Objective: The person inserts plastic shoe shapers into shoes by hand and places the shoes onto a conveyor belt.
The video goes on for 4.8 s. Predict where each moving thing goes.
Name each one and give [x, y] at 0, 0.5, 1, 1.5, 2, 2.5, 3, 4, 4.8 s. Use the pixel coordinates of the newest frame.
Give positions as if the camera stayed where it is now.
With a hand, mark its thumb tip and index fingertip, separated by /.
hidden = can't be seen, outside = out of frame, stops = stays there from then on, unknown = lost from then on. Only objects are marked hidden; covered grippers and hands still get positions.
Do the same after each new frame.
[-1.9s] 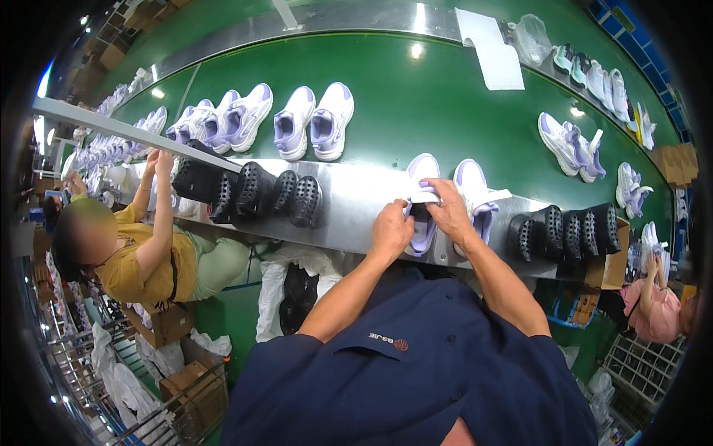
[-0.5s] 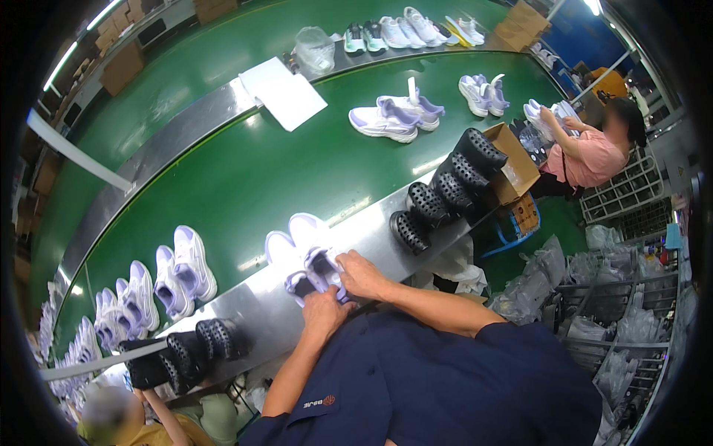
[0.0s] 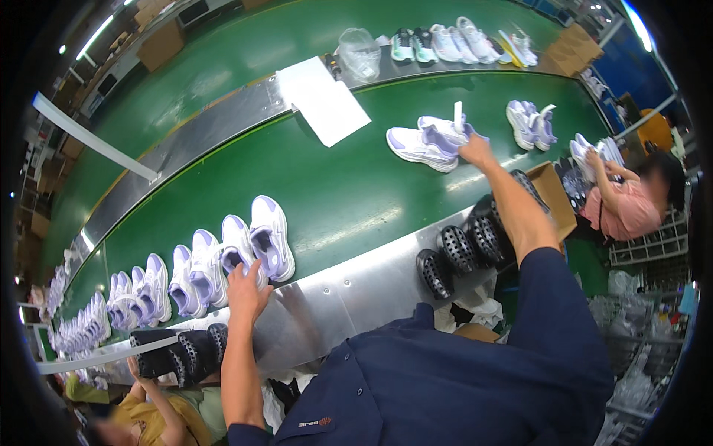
white and lilac sneaker: [237, 248] [228, 263] stops
white and lilac sneaker: [271, 237] [255, 246] stops
white and lilac sneaker: [422, 148] [401, 150] [322, 303] [315, 304] [317, 303] [317, 303] [317, 303] [317, 303] [344, 285]
white and lilac sneaker: [449, 134] [431, 150] [346, 288] [340, 303] [362, 314] [359, 296] [365, 295] [381, 274] [371, 276]
black perforated plastic shoe shaper: hidden hidden hidden hidden hidden [456, 249] [477, 240] [390, 273] [387, 267]
left hand: [268, 286]/[256, 262] [288, 350]/[283, 344] [326, 270]/[297, 238] [316, 305]/[295, 299] [340, 258]/[338, 268] [342, 271]/[338, 273] [352, 271]/[350, 277] [390, 288]/[366, 259] [342, 308]/[323, 293]
right hand: [460, 148]/[468, 139] [419, 148]/[422, 140] [339, 280]/[345, 266] [362, 290]/[373, 276] [377, 295]/[384, 292] [435, 284]/[448, 271] [480, 265]/[495, 261] [397, 281]/[406, 272] [394, 279]/[407, 266]

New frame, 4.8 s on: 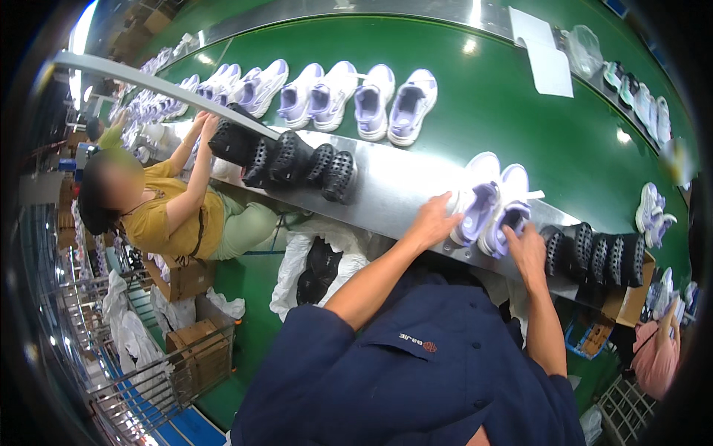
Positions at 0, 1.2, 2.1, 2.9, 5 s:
white and lilac sneaker: [475, 198] [484, 188] [472, 180] [469, 202] [443, 206]
white and lilac sneaker: [505, 210] [524, 207] stops
left hand: [455, 217]/[447, 193] [470, 204]/[472, 199] [464, 189]/[466, 185] [440, 197]/[443, 181] [408, 197]/[424, 168]
right hand: [510, 231]/[525, 230] [461, 254]/[487, 252] [462, 206]/[464, 204] [456, 208]/[454, 189] [465, 224]/[467, 219]

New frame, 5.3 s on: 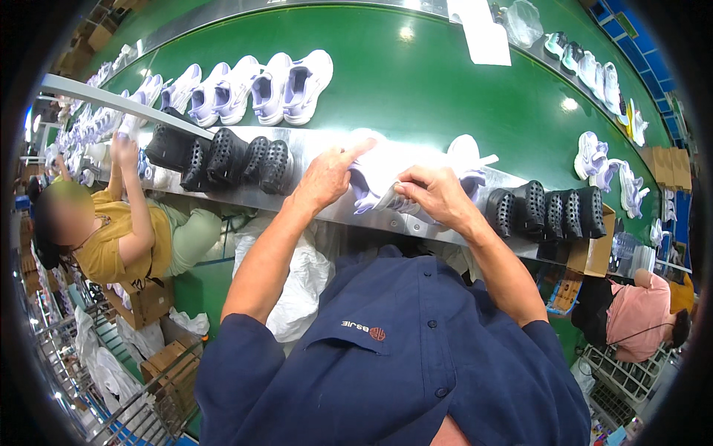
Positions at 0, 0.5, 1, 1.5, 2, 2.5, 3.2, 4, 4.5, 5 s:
white and lilac sneaker: [381, 178] [386, 206] [352, 153] [345, 157] stops
white and lilac sneaker: [468, 167] [468, 167] [461, 182] [458, 187] [459, 175] [455, 175] [447, 189] [444, 178] [453, 181] [420, 180]
left hand: [341, 171]/[372, 142] [343, 178]/[361, 150] [387, 183]/[382, 171] [415, 178]/[410, 174] [450, 201]/[433, 191] [436, 192]/[420, 191] [423, 184]/[415, 191] [420, 182]/[411, 191] [435, 190]/[435, 185] [316, 204]/[331, 189]
right hand: [400, 189]/[398, 184] [382, 190]/[388, 186] [444, 207]/[457, 199] [434, 192]/[434, 183] [429, 200]/[435, 205] [425, 197]/[424, 204] [437, 144]/[442, 161] [429, 190]/[428, 200] [444, 205]/[456, 200] [428, 203]/[435, 200]

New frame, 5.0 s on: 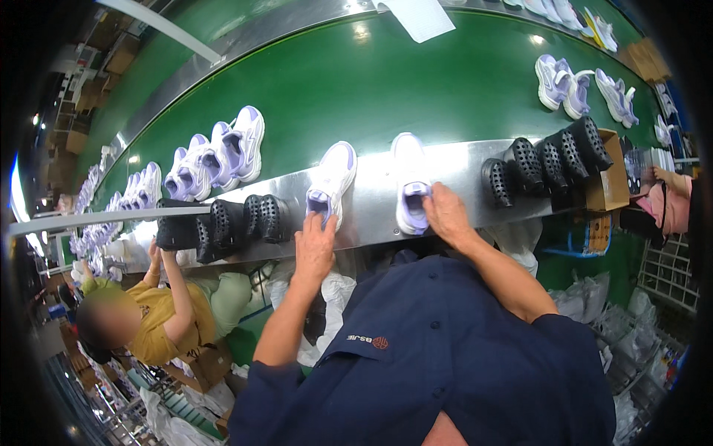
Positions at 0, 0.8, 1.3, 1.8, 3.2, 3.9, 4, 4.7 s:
white and lilac sneaker: [331, 185] [294, 122] [274, 130] stops
white and lilac sneaker: [411, 183] [329, 118] [305, 121] stops
white and lilac sneaker: [549, 81] [553, 74] [544, 87] [444, 89] [376, 176] [385, 172] [378, 178] [394, 161]
white and lilac sneaker: [575, 91] [575, 91] [568, 90] [479, 76] [437, 156] [453, 163] [445, 166] [431, 161]
black perforated plastic shoe shaper: hidden hidden hidden hidden hidden [219, 224] [219, 224] [198, 241]
left hand: [325, 238]/[334, 220] [328, 152]/[320, 141] [291, 207]/[289, 203] [404, 119]/[387, 93] [455, 167]/[445, 166] [423, 216]/[401, 199] [401, 222]/[373, 209] [229, 240]/[216, 244]
right hand: [428, 200]/[435, 195] [541, 92]/[548, 94] [555, 98]/[564, 103] [469, 101]/[473, 99] [444, 185]/[459, 187] [458, 176]/[464, 168] [458, 178]/[464, 170] [444, 193]/[452, 192]

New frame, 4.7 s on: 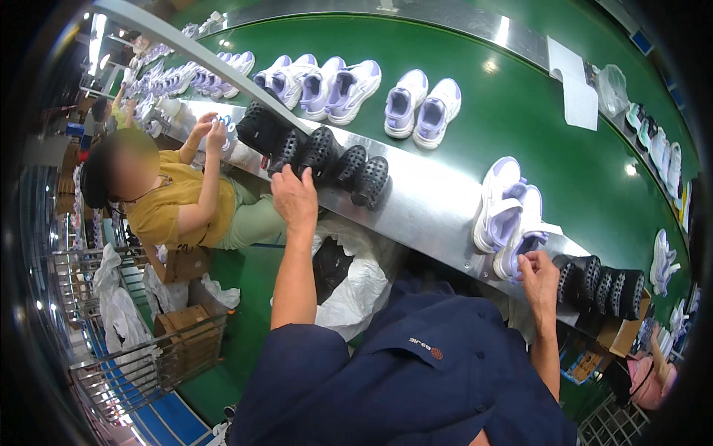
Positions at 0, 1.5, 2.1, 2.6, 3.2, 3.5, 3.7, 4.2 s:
white and lilac sneaker: [498, 204] [497, 200] [493, 206] [472, 196] [486, 189] [491, 191] [497, 198] [480, 205]
black perforated plastic shoe shaper: [286, 153] [531, 229] [525, 237] [510, 221] [506, 201] [508, 198] [504, 206] [492, 222]
left hand: [307, 170]/[291, 166] [506, 197]/[522, 185] [505, 199]/[525, 204] [519, 190]/[508, 192] [506, 192]/[504, 192] [511, 197]/[508, 197] [496, 205]/[486, 174] [463, 226]/[464, 198]
right hand: [521, 257]/[525, 259] [510, 243]/[520, 250] [510, 252]/[524, 257] [503, 244]/[515, 246] [496, 223]/[504, 212] [494, 220]/[500, 210] [506, 241]/[517, 232] [479, 227]/[486, 234]

